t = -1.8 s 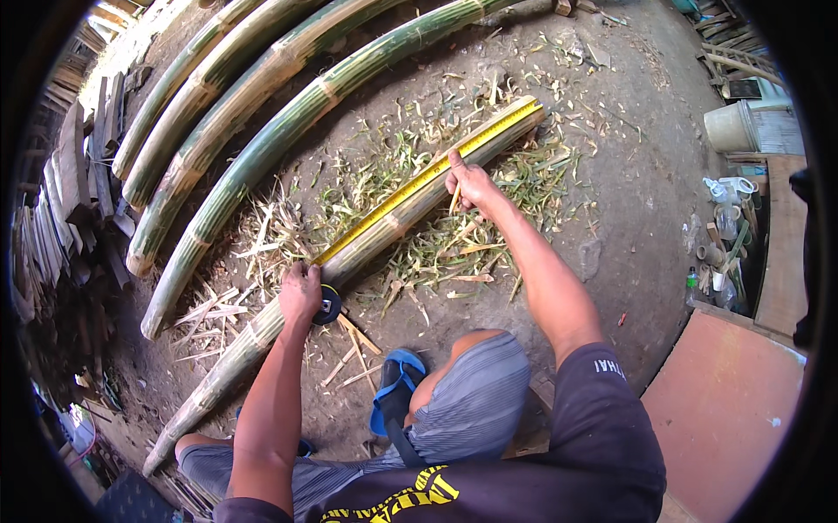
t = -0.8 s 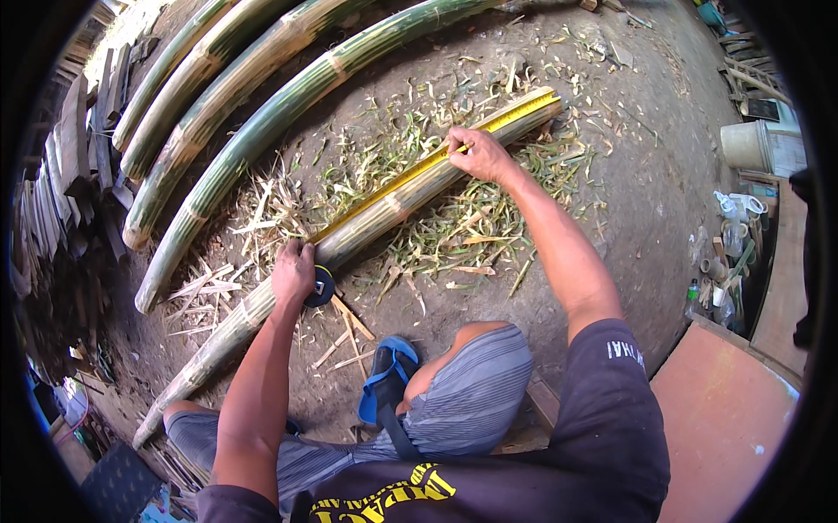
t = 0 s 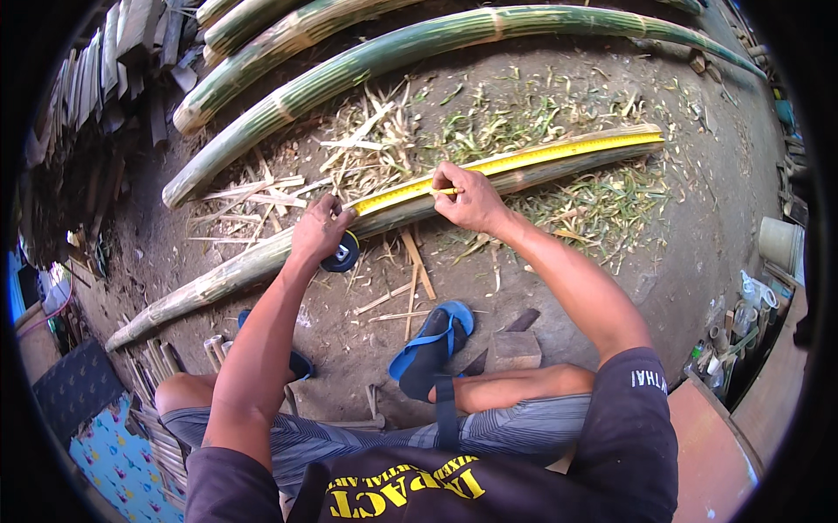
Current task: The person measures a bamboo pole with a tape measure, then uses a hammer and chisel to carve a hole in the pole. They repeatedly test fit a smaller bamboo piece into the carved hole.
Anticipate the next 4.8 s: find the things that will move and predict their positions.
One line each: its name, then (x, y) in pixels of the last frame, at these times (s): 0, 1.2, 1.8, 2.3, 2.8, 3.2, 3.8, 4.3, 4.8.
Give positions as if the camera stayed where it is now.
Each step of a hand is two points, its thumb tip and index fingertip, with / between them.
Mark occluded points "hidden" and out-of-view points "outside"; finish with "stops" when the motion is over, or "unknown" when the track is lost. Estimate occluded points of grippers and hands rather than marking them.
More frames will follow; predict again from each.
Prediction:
black and yellow tape measure: (340, 252) (327, 259) (244, 292) (243, 294) (231, 296) (200, 314) (251, 292) stops
yellow pencil: (444, 191) (432, 199) (292, 253) (290, 250) hidden hidden hidden (328, 237) (332, 237)
long scraped pale bamboo pole: (393, 212) (393, 212) (393, 212) (393, 212) (366, 214) (356, 217) (454, 174) stops
left hand: (351, 214)/(336, 212) (329, 221)/(316, 221) (237, 264)/(231, 262) (235, 261)/(230, 261) (229, 270)/(222, 264) (200, 289)/(195, 276) (245, 260)/(243, 249) stops
right hand: (441, 195)/(440, 186) (428, 195)/(436, 191) (297, 247)/(301, 242) (298, 245)/(302, 241) (242, 283)/(224, 251) (273, 275)/(254, 246) (349, 207)/(353, 179) (333, 232)/(339, 226) (335, 231)/(342, 227)

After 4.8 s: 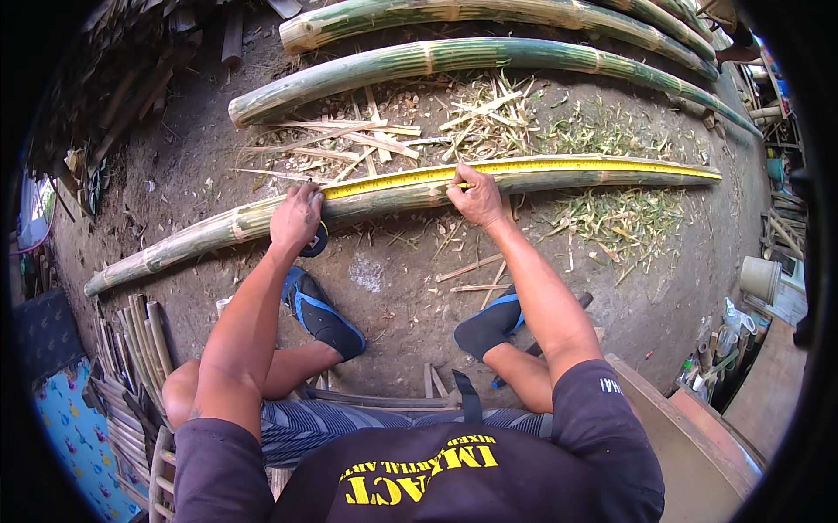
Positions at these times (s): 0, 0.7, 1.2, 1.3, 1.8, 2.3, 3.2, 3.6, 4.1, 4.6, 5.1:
black and yellow tape measure: (314, 241) (265, 246) (254, 251) (254, 251) (256, 249) (254, 260) (247, 256) stops
yellow pencil: (460, 186) (332, 207) (309, 208) (308, 207) (300, 192) (234, 176) (234, 176) (234, 176) (234, 176) (285, 149) (420, 184)
long scraped pale bamboo pole: (498, 182) (498, 182) (498, 182) (498, 182) (498, 182) (437, 194) (460, 185) (457, 176) stops
left hand: (319, 196)/(315, 190) (272, 209)/(267, 196) (255, 211)/(255, 205) (255, 211)/(254, 204) (257, 211)/(255, 207) (256, 219)/(254, 208) (261, 221)/(257, 202) (259, 214)/(253, 198) (260, 219)/(255, 200) (255, 215)/(254, 199) (250, 208)/(252, 196)
right hand: (452, 184)/(459, 182) (326, 208)/(327, 202) (308, 208)/(312, 204) (306, 208)/(312, 204) (289, 201)/(298, 184) (269, 188)/(275, 181) (376, 219)/(373, 178) (506, 193)/(511, 146) (255, 185)/(267, 178) (284, 155)/(287, 153) (411, 186)/(418, 181)

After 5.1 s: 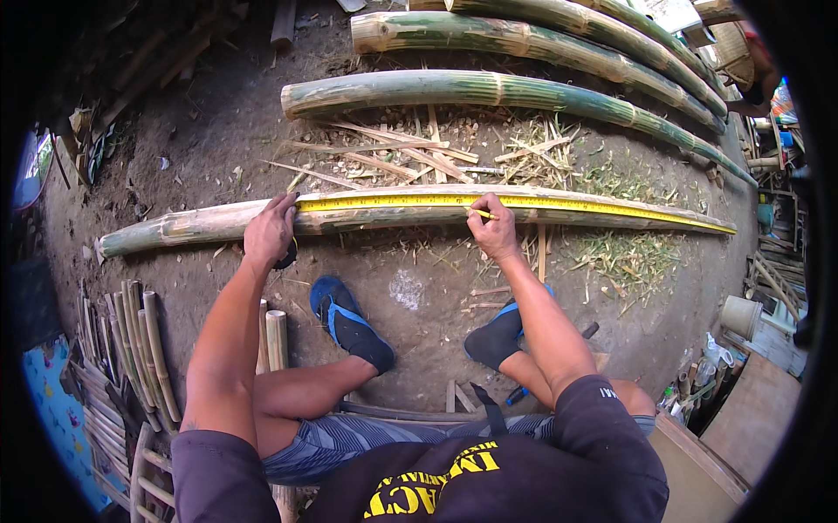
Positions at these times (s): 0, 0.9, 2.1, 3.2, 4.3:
black and yellow tape measure: (284, 254) (287, 253) (298, 253) (308, 247) (309, 244)
yellow pencil: (482, 213) (428, 215) (330, 198) hidden (438, 211)
left hand: (291, 209)/(293, 195) (293, 209)/(295, 196) (300, 211)/(300, 197) (325, 206)/(320, 190) (321, 199)/(320, 189)
right hand: (468, 213)/(475, 209) (421, 212)/(425, 208) (319, 192)/(315, 189) (515, 208)/(517, 174) (429, 210)/(434, 209)

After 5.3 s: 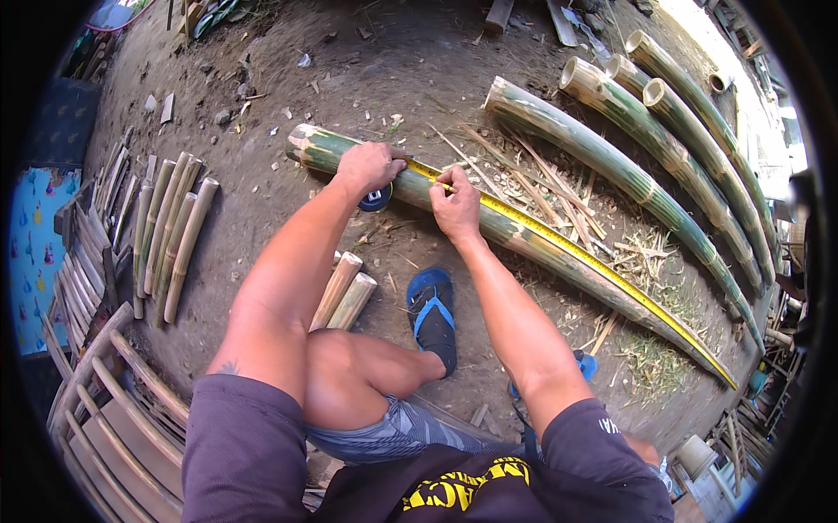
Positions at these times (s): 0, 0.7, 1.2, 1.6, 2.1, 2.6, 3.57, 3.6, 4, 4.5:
black and yellow tape measure: (375, 197) (375, 198) (475, 261) (544, 370) (548, 373) (534, 364) (564, 395) stops
left hand: (403, 164)/(402, 157) (402, 165)/(403, 159) (523, 269)/(511, 265) (574, 369)/(563, 367) (573, 373)/(564, 367) (559, 361)/(549, 362) (577, 381)/(585, 367) (576, 376)/(589, 362) (616, 429)/(614, 417) outside
right hand: (436, 182)/(442, 180) (433, 186)/(438, 186) (611, 289)/(609, 273) (645, 375)/(647, 364) (636, 382)/(635, 370) (620, 366)/(618, 359) (600, 393)/(597, 391) (592, 393)/(590, 391) (579, 410)/(581, 406) (479, 500)/(480, 508)

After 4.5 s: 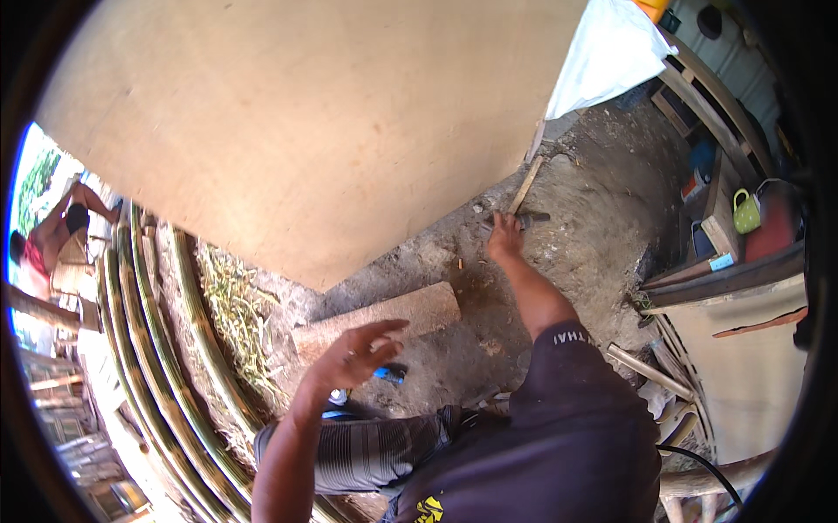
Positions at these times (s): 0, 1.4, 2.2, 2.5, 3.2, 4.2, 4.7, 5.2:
long scraped pale bamboo pole: (209, 346) (209, 346) (209, 346) (209, 346) (209, 346) (312, 418) (300, 397) (281, 401)
claw hammer with wooden handle: (521, 196) (553, 226) (313, 262) (170, 390) outside (361, 488) stops
dark-handled steel chisel: (534, 217) hidden (324, 304) (181, 465) outside outside outside (281, 463)
left hand: (399, 347)/(404, 322) (391, 348)/(396, 328) (326, 391)/(337, 376) (222, 486)/(218, 442) outside outside outside (283, 452)/(279, 442)
right hand: (490, 238)/(495, 215) (512, 244)/(521, 237) (341, 252)/(327, 254) (189, 414)/(179, 402) outside (357, 511)/outside (338, 502)/(319, 510) (253, 401)/(254, 396)

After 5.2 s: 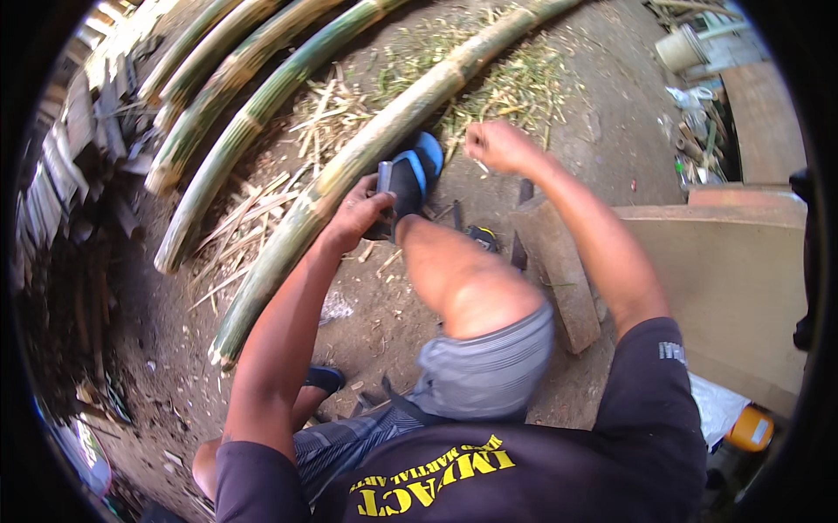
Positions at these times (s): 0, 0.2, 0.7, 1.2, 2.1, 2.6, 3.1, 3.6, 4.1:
yellow pencil: hidden hidden hidden hidden (203, 328) (231, 238) (224, 230) (171, 391) hidden
long green bamboo pole: (255, 115) (255, 115) (255, 115) (255, 115) (255, 115) (216, 104) (186, 98) (147, 347) hidden
dark-handled steel chisel: (382, 199) (401, 184) (339, 268) (347, 327) (349, 335) (349, 335) (349, 335) hidden hidden
left hand: (394, 195)/(389, 178) (408, 181)/(401, 170) (348, 268)/(340, 262) (347, 316)/(345, 302) (194, 347)/(192, 338) (187, 260)/(178, 264) (205, 226)/(202, 217) (252, 420)/(249, 413) (279, 429)/(280, 425)
right hand: (470, 146)/(476, 147) (499, 213)/(501, 211) (478, 231)/(485, 236) (427, 146)/(425, 140) (203, 343)/(201, 329) (220, 245)/(223, 236) (211, 237)/(214, 229) (176, 406)/(179, 397) (209, 482)/(209, 476)

